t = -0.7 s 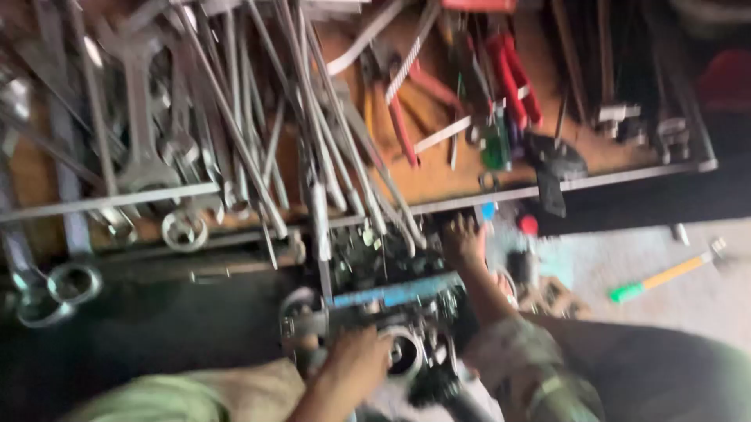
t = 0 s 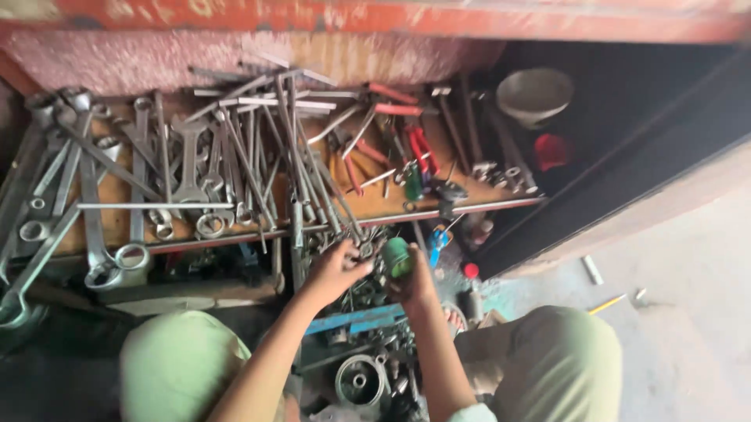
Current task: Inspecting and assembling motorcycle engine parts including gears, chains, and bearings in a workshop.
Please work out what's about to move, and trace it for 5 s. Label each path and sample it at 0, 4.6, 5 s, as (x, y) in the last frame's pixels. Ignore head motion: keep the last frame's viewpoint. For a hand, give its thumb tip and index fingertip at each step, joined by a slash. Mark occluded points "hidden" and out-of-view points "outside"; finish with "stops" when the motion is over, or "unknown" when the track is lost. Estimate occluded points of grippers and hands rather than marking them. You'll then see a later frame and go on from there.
left hand: (367, 262)/(354, 240) (397, 314)/(388, 302) (357, 302)/(361, 300)
right hand: (420, 245)/(403, 251) (535, 295)/(521, 280) (410, 254)/(406, 248)

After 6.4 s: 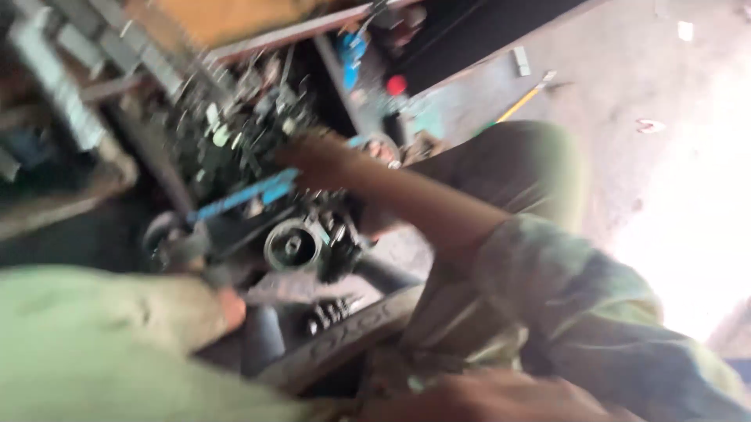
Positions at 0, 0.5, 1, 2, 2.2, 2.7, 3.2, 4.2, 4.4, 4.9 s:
brown toothed gear assembly: (256, 105) (256, 105) (256, 105) (287, 144) (293, 152) (356, 262) (330, 257) (323, 256) (328, 253) (301, 260)
right hand: (297, 184)/(275, 156) (328, 204)/(309, 182) (330, 177)/(317, 158) (270, 127)/(276, 133) (277, 143)/(282, 151) (391, 166)/(328, 200) (361, 164)/(318, 157) (380, 178)/(349, 156) (365, 190)/(343, 158) (335, 269)/(347, 208)

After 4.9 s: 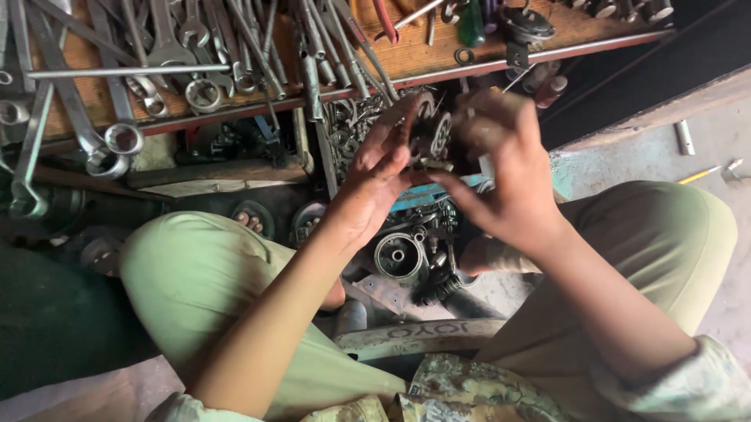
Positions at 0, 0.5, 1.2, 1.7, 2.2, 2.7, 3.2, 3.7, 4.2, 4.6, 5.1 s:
brown toothed gear assembly: (427, 131) (428, 141) (425, 148) (418, 155) (408, 140) (403, 144) (388, 145) (391, 140) (394, 132) (396, 134) (398, 145)
left hand: (405, 156)/(413, 94) (434, 187)/(404, 94) (437, 193)/(408, 99) (434, 204)/(401, 104) (419, 186)/(387, 99) (411, 185)/(376, 96) (418, 187)/(379, 93) (415, 183)/(382, 91) (419, 176)/(385, 85) (416, 177)/(384, 85) (409, 173)/(385, 95)
right hand: (436, 174)/(462, 116) (461, 157)/(453, 120) (469, 158)/(458, 122) (471, 169)/(471, 151) (470, 181)/(454, 161) (463, 172)/(441, 118) (483, 165)/(472, 172) (489, 157)/(487, 163) (468, 160)/(461, 167) (463, 161)/(448, 78) (447, 177)/(429, 172)

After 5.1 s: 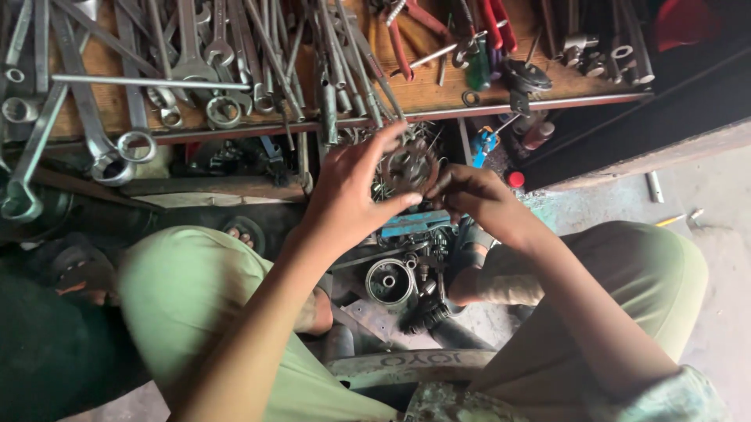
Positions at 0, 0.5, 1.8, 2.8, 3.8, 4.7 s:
left hand: (416, 198)/(399, 122) (380, 269)/(389, 232) (393, 256)/(385, 237) (398, 253)/(387, 237) (402, 257)/(389, 252) (415, 208)/(390, 155)
right hand: (450, 203)/(433, 196) (427, 216)/(418, 179) (434, 210)/(431, 192) (394, 146)/(404, 139) (434, 162)/(436, 163) (460, 161)/(462, 161)

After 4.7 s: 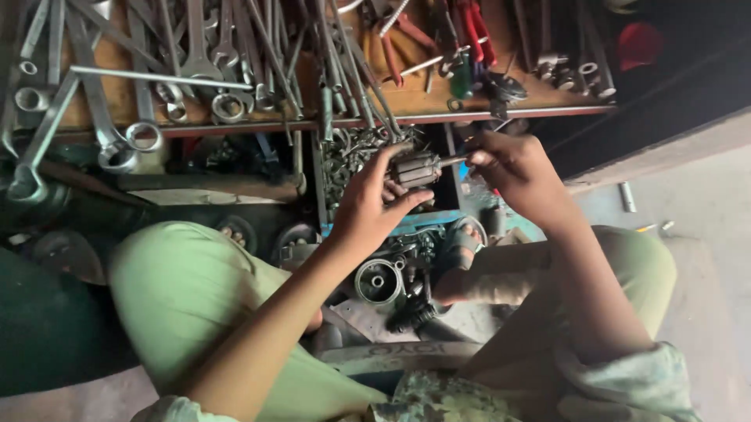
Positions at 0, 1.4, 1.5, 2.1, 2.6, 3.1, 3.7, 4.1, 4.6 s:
motor armature with shaft: (419, 169) (390, 173) (393, 175) (407, 177) (407, 161) (402, 151) (399, 139) (393, 139) (383, 149)
left hand: (428, 199)/(407, 153) (409, 192)/(396, 151) (411, 194)/(399, 152) (427, 198)/(407, 145) (416, 190)/(401, 134) (409, 182)/(384, 118) (396, 170)/(392, 130) (391, 168)/(387, 130) (386, 171)/(380, 129)
right hand: (468, 158)/(469, 158) (433, 168)/(424, 160) (436, 171)/(423, 166) (439, 173)/(432, 161) (427, 169)/(416, 182) (433, 159)/(447, 193) (436, 163)/(449, 196) (431, 167)/(448, 202) (429, 191)/(434, 219)

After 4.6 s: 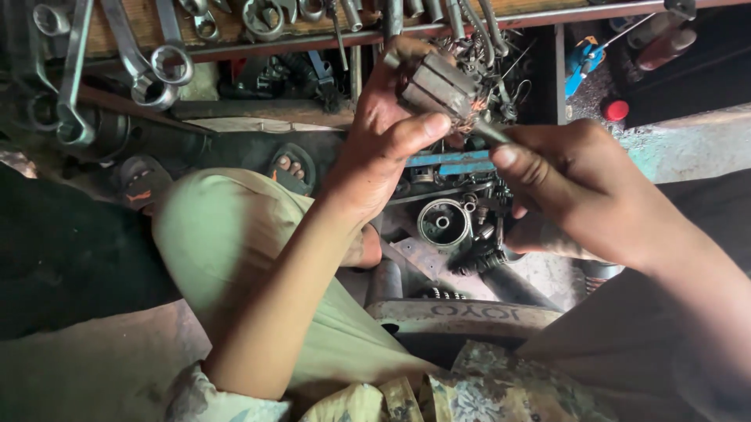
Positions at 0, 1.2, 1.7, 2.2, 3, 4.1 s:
motor armature with shaft: (440, 91) (445, 105) (440, 128) (460, 165) (464, 161) hidden
left hand: (441, 125)/(438, 62) (429, 139)/(442, 69) (435, 163)/(431, 108) (448, 198)/(422, 167) (477, 179)/(479, 163) (423, 233)/(430, 224)
right hand: (500, 153)/(503, 190) (497, 163)/(488, 189) (495, 192)/(510, 211) (504, 215)/(535, 195) (455, 241)/(456, 219) (468, 234)/(473, 209)

